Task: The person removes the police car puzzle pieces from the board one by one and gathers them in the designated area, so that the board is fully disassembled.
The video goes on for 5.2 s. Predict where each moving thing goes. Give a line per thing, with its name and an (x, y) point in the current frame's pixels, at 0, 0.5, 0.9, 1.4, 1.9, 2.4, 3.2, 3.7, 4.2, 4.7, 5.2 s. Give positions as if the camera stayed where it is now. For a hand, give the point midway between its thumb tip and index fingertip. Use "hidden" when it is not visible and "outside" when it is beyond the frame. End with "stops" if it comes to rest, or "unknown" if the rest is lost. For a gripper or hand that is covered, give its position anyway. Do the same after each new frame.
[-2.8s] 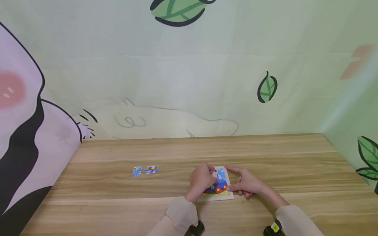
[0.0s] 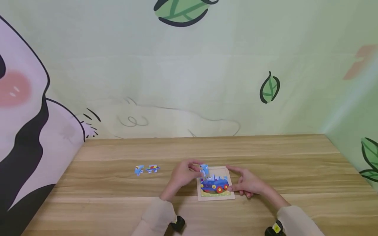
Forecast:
light blue corner puzzle piece: (205, 170) (174, 169) (165, 168) stops
left hand: (199, 165) (172, 163) (164, 162) (164, 163) (168, 162) (191, 171) (199, 177) stops

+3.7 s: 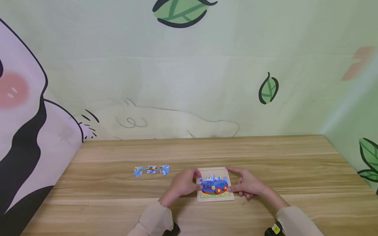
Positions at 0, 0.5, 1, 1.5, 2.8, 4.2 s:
blue car hood puzzle piece: (204, 184) (205, 184) (205, 184) (205, 183) (205, 182) (141, 183)
left hand: (199, 177) (199, 178) (200, 178) (200, 178) (200, 177) (141, 177)
right hand: (222, 173) (222, 173) (221, 173) (220, 179) stops

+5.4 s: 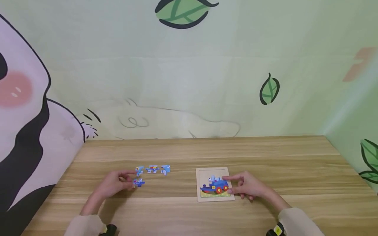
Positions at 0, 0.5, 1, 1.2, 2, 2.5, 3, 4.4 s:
car windshield and door puzzle piece: (214, 182) (214, 182) (214, 182) (214, 182) (213, 182) (213, 181) (215, 180) (155, 180)
left hand: (140, 174) (180, 170) (206, 178) (208, 179) (210, 176) (210, 176) (212, 175) (155, 175)

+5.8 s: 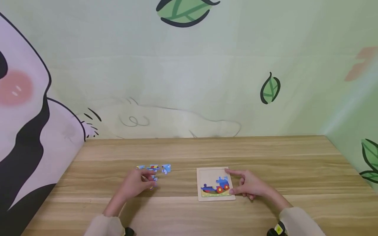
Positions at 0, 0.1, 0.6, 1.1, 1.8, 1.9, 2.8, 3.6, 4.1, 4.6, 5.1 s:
blue car rear puzzle piece: (223, 182) (223, 182) (223, 182) (223, 181) (223, 181) (223, 181) (223, 181) (199, 181) (170, 182) (165, 181) (166, 181)
left hand: (158, 174) (165, 174) (205, 175) (216, 177) (216, 177) (217, 177) (218, 176) (196, 176) (170, 178) (166, 176) (172, 177)

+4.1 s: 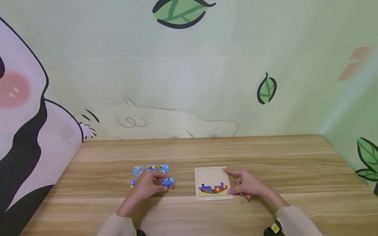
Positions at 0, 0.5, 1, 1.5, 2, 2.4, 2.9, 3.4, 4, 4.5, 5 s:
car bumper corner puzzle piece: (204, 191) (204, 191) (204, 191) (204, 191) (205, 190) (205, 190) (204, 190) (204, 190) (204, 190) (204, 189) (188, 188)
left hand: (168, 178) (164, 177) (170, 178) (197, 184) (201, 185) (201, 184) (201, 186) (201, 184) (201, 184) (201, 183) (186, 183)

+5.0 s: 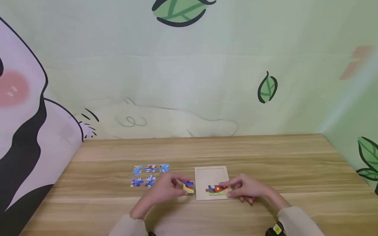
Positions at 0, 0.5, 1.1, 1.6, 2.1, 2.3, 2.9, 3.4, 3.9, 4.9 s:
car bumper corner puzzle piece: (188, 187) (148, 194) (135, 197) stops
left hand: (187, 183) (150, 188) (138, 190) (140, 188) (180, 181) (194, 182) (207, 184) stops

